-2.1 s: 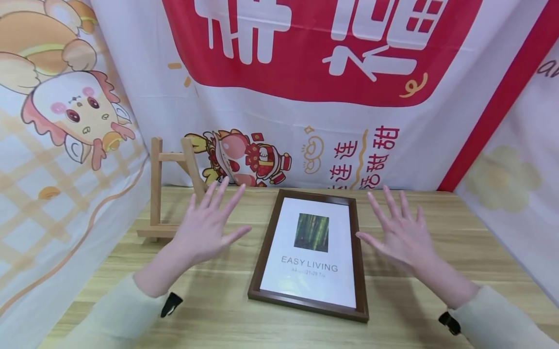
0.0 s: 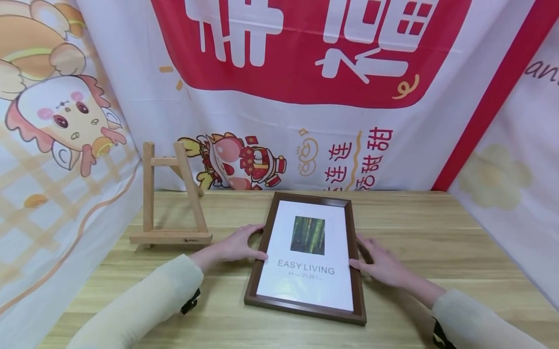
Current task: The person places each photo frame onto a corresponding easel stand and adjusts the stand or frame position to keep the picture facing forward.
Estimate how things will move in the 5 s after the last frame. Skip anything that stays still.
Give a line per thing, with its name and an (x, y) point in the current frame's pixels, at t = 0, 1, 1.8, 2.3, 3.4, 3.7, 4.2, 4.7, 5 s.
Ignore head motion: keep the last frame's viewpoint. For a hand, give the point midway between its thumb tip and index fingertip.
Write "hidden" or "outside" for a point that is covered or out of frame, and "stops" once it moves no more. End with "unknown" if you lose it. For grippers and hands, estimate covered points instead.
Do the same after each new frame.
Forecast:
brown photo frame with bamboo print: (307, 254) (309, 254) (309, 228) (295, 208) (223, 176) (206, 164) (178, 152) (160, 157) (156, 158)
left hand: (263, 238) (265, 239) (257, 219) (239, 206) (166, 187) (149, 177) (122, 164) (106, 169) (105, 169)
right hand: (348, 245) (349, 246) (352, 219) (342, 204) (276, 176) (261, 169) (233, 162) (213, 169) (209, 169)

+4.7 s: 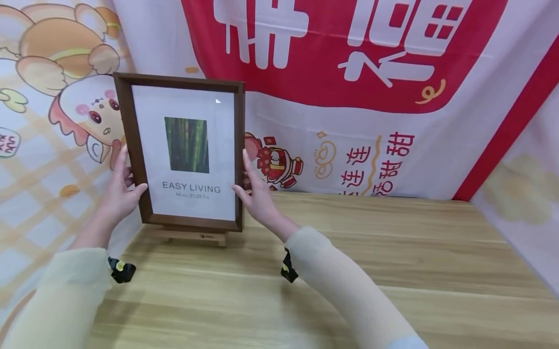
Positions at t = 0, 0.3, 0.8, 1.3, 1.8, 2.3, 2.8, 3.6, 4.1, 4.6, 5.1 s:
brown photo frame with bamboo print: (184, 154) (180, 155) (182, 160) (184, 160) (185, 162) (184, 161) (185, 162) (210, 164) (232, 165) (260, 164) (285, 164)
small light wooden easel: (189, 236) (189, 236) (189, 236) (189, 236) (189, 236) (190, 235) (191, 235) (221, 238) (243, 238) (267, 237) (288, 238)
left hand: (134, 164) (133, 164) (135, 169) (137, 170) (136, 198) (146, 219) (152, 219) (176, 225) (197, 226) (222, 223) (242, 221)
right hand: (234, 167) (229, 168) (227, 170) (228, 170) (235, 199) (230, 213) (231, 213) (258, 209) (277, 211) (301, 211) (323, 213)

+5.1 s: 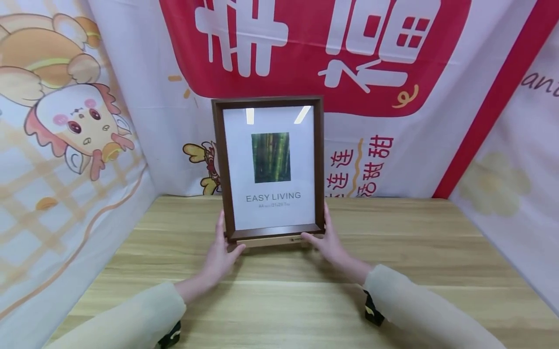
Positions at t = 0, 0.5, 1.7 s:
brown photo frame with bamboo print: (271, 169) (294, 168) (299, 168)
small light wooden easel: (274, 240) (294, 241) (298, 242)
left hand: (229, 227) (249, 223) (253, 223)
right hand: (309, 215) (329, 217) (333, 221)

